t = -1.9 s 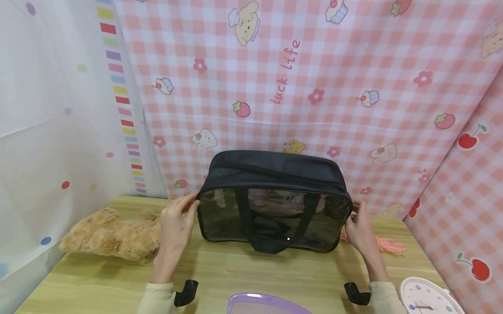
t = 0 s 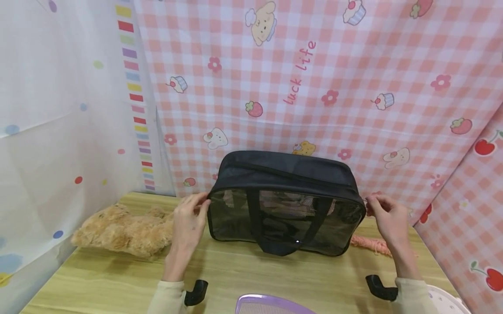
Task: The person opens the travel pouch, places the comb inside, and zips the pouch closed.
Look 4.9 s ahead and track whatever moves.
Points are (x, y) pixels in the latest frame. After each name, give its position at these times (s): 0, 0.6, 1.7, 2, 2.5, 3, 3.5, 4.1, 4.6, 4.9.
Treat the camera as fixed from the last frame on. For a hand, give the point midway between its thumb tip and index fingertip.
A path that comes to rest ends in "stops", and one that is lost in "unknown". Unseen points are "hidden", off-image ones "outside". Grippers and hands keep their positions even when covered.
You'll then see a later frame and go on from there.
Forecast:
right hand: (360, 194) (353, 183) (334, 173) (329, 169) (322, 166) (317, 164) (302, 159) (285, 156) (268, 154) (260, 153)

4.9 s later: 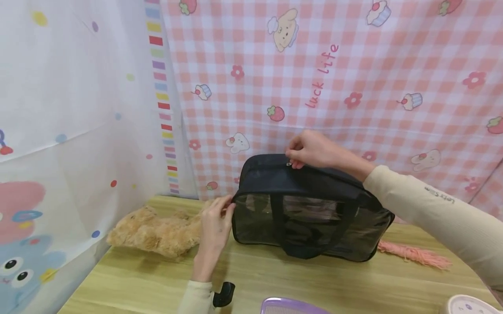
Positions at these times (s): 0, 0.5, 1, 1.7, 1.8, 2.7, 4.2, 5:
right hand: (283, 156) (269, 156) (252, 158) (258, 157) (260, 158) (283, 201) (325, 270) (326, 303)

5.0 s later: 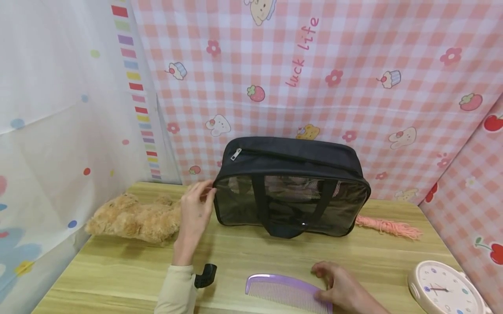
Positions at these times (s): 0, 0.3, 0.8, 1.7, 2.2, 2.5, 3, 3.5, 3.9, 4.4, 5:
purple plastic comb: (289, 290) (289, 290) (288, 289) (288, 286) (290, 270) (293, 260) (301, 238) (309, 219) (316, 199) (323, 184) (333, 169)
right hand: (307, 278) (308, 283) (309, 284) (312, 269) (316, 256) (319, 246) (331, 228) (343, 209) (354, 192) (365, 180) (369, 167)

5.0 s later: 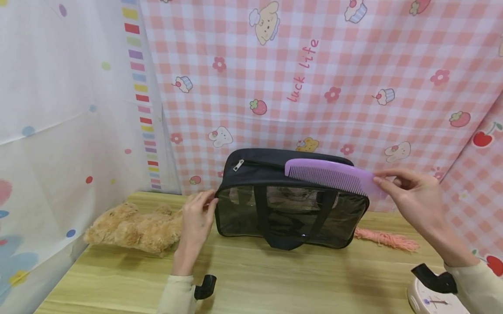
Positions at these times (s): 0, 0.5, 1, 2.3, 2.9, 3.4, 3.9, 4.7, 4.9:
purple plastic comb: (336, 176) (330, 173) (328, 169) (319, 166) (315, 169) (310, 174) (310, 177) hidden hidden
right hand: (368, 177) (358, 171) (356, 165) (340, 154) (325, 155) (317, 159) (312, 165) (320, 170) (319, 169)

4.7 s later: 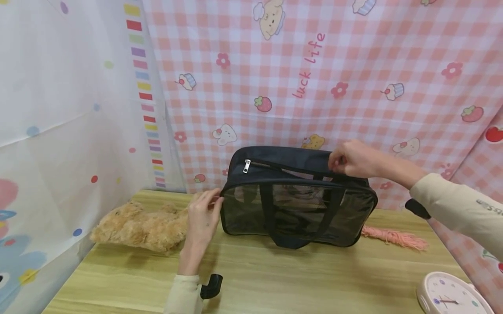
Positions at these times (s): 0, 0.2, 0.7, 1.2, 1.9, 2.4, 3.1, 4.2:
right hand: (326, 168) (326, 167) (314, 160) (284, 149) (252, 161) (244, 173) (249, 159) (254, 158)

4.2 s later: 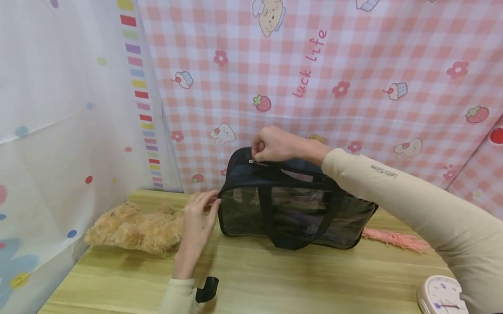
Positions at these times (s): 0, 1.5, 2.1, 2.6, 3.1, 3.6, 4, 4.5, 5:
right hand: (253, 159) (272, 160) (276, 159) (279, 159) (285, 160) (294, 160) (297, 161) (298, 160) (304, 161)

